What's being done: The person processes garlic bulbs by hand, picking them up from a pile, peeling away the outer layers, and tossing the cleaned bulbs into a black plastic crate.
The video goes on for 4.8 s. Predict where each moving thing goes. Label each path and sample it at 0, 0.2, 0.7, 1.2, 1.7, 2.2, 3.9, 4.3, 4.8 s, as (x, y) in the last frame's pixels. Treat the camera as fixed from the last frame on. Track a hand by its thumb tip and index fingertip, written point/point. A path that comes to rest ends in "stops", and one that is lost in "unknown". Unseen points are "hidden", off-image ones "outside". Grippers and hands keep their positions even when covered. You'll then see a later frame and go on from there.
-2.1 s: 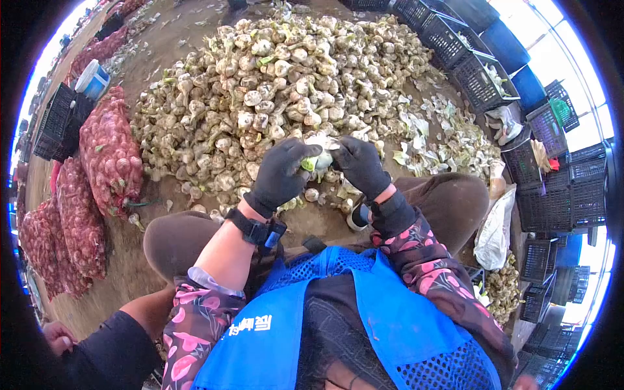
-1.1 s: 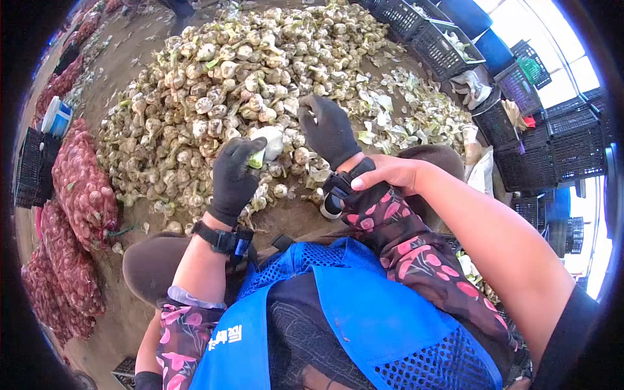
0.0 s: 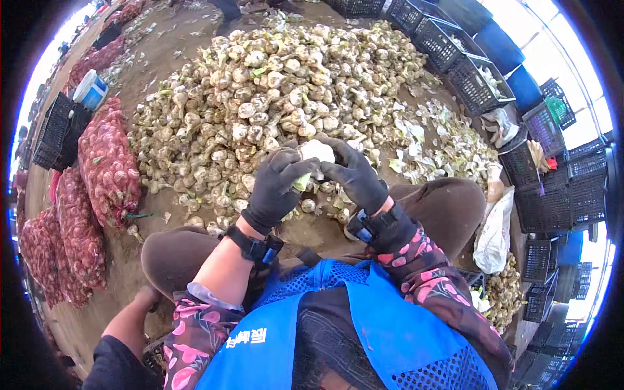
garlic bulb: (315, 155) (318, 152) (312, 161) (307, 171) (317, 174) (331, 179) hidden hidden hidden
garlic bulb: hidden hidden hidden hidden hidden hidden hidden (304, 145) (304, 180)
left hand: (304, 175)/(312, 160) (311, 176)/(299, 139) (313, 179)/(306, 149) (307, 186)/(295, 161) (318, 189)/(311, 165) (327, 202)/(328, 161) (311, 240)/(312, 220) (285, 194)/(285, 191) (292, 179)/(299, 184)
right hand: (322, 167)/(320, 142) (322, 163)/(327, 137) (322, 172)/(322, 151) (330, 166)/(328, 159) (347, 152)/(344, 156) (346, 160)/(330, 159) (324, 164)/(327, 157) (301, 155)/(307, 138) (304, 196)/(310, 164)

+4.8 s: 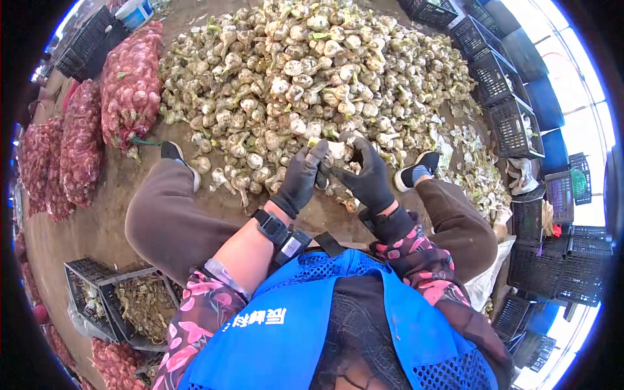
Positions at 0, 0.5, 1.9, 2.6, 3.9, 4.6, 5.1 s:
garlic bulb: (337, 152) (350, 158) (351, 156) (356, 159) (351, 164) (357, 174) (358, 168)
left hand: (326, 147)/(329, 155) (336, 149)/(348, 144) (330, 150)/(336, 141) (339, 175)/(358, 151) (344, 166)/(354, 154) (351, 181)/(366, 159) (334, 196)/(335, 181)
right hand: (331, 169)/(349, 138) (346, 179)/(362, 149) (345, 171)/(363, 148) (364, 156)/(356, 154) (350, 181)/(366, 154) (371, 162)/(360, 159) (375, 164)/(359, 157)

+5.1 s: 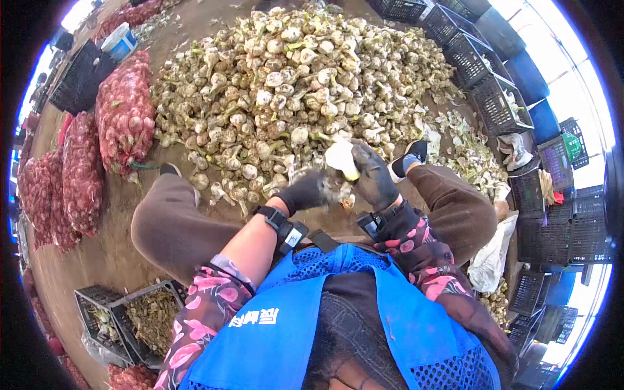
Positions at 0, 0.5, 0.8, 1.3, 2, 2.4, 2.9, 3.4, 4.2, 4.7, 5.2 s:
garlic bulb: (340, 157) (333, 159) (325, 156) (344, 171) (462, 123) hidden hidden hidden hidden hidden hidden
garlic bulb: hidden hidden hidden hidden hidden hidden (297, 134) (317, 147) (328, 154) (332, 167) (343, 151)
left hand: (326, 191)/(326, 177) (331, 166)/(335, 148) (330, 168)/(325, 148) (344, 190)/(347, 160) (326, 176)/(328, 177) (314, 178)/(316, 174) (310, 179)/(310, 177) (300, 147)/(304, 149) (310, 161)/(314, 140) (310, 167)/(316, 161) (320, 172)/(325, 180)
right hand: (356, 150)/(341, 147) (344, 158)/(345, 145) (338, 160)/(343, 156) (358, 149)/(361, 147) (460, 124)/(459, 120) (377, 116)/(375, 113) (302, 142)/(299, 125) (315, 155)/(323, 142) (333, 152)/(331, 150) (341, 150)/(326, 160) (359, 145)/(348, 135)

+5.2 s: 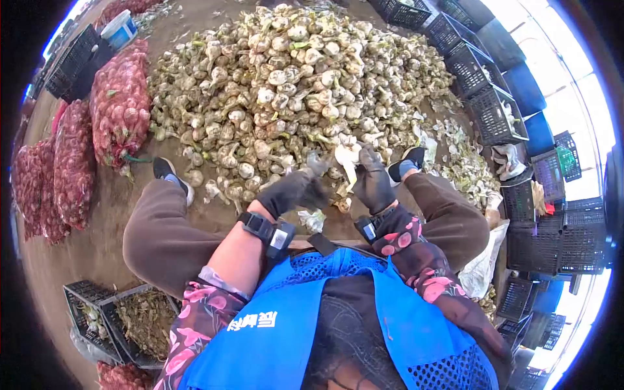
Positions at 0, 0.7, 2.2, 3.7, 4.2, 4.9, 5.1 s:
garlic bulb: (347, 156) (314, 155) (317, 155) (486, 127) hidden hidden hidden
garlic bulb: hidden hidden hidden (345, 162) (345, 162) (329, 155) (326, 157)
left hand: (323, 177)/(327, 185) (317, 181)/(302, 167) (314, 169)/(304, 157) (329, 173)/(335, 176) (282, 156)/(285, 149) (318, 154)/(319, 153) (320, 152)/(323, 155)
right hand: (364, 152)/(353, 141) (316, 164)/(329, 158) (333, 154)/(334, 158) (474, 135)/(479, 132) (355, 161)/(362, 157) (341, 160)/(338, 156) (334, 165)/(338, 146)

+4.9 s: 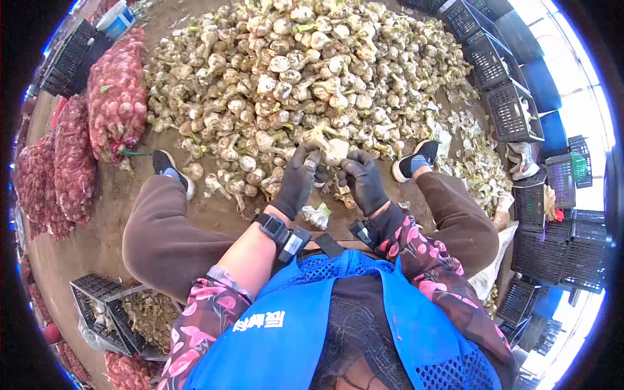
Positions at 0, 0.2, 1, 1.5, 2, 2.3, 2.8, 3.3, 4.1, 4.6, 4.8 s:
garlic bulb: (335, 151) (332, 155) (344, 165) (348, 172) (352, 191) (357, 166) (339, 167) (352, 177) (345, 174) stops
left hand: (321, 155)/(323, 153) (323, 156)/(327, 157) (330, 171)/(339, 168) (339, 193)/(350, 178) (322, 191)/(319, 180) (341, 192)/(337, 166) (348, 186)/(344, 163) (349, 203)/(364, 167) (353, 191)/(358, 167) stops
right hand: (347, 161)/(344, 155) (338, 171)/(344, 147) (338, 189)/(353, 160) (360, 166)/(350, 161) (355, 191)/(352, 172) (375, 169)/(363, 159) (355, 178)/(366, 177) (375, 168)/(379, 166) (356, 177)/(347, 167) (363, 161)/(360, 155) (369, 167)/(367, 161)

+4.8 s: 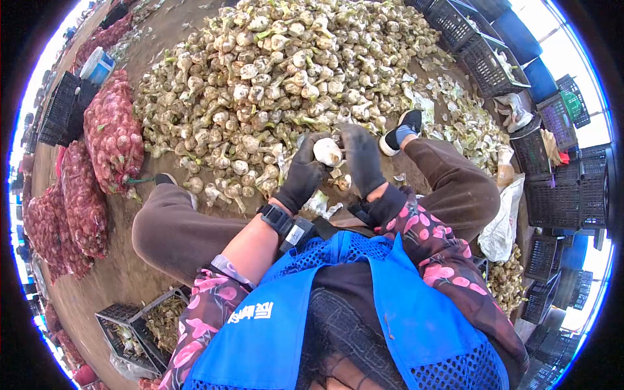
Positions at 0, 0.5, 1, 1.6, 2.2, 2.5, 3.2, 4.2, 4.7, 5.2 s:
garlic bulb: (327, 152) (330, 159) (337, 161) hidden hidden hidden hidden hidden hidden hidden
garlic bulb: hidden hidden hidden hidden hidden (327, 163) (331, 145) (356, 145) (355, 142) (366, 158)
left hand: (326, 165)/(330, 137) (321, 164)/(331, 143) (341, 172)/(340, 154) (321, 145)/(327, 143) (295, 136)/(296, 133) (310, 153)/(314, 153) (329, 159)/(329, 145) (335, 154)/(339, 135) (342, 154)/(347, 142) (362, 171)/(379, 144)
right hand: (339, 137)/(338, 132) (334, 138)/(333, 138) (337, 141)/(340, 136) (487, 79)/(479, 76) (341, 190)/(339, 176) (328, 172)/(333, 159) (322, 163)/(340, 124) (351, 176)/(368, 129) (354, 155)/(368, 127) (376, 138)/(359, 137)

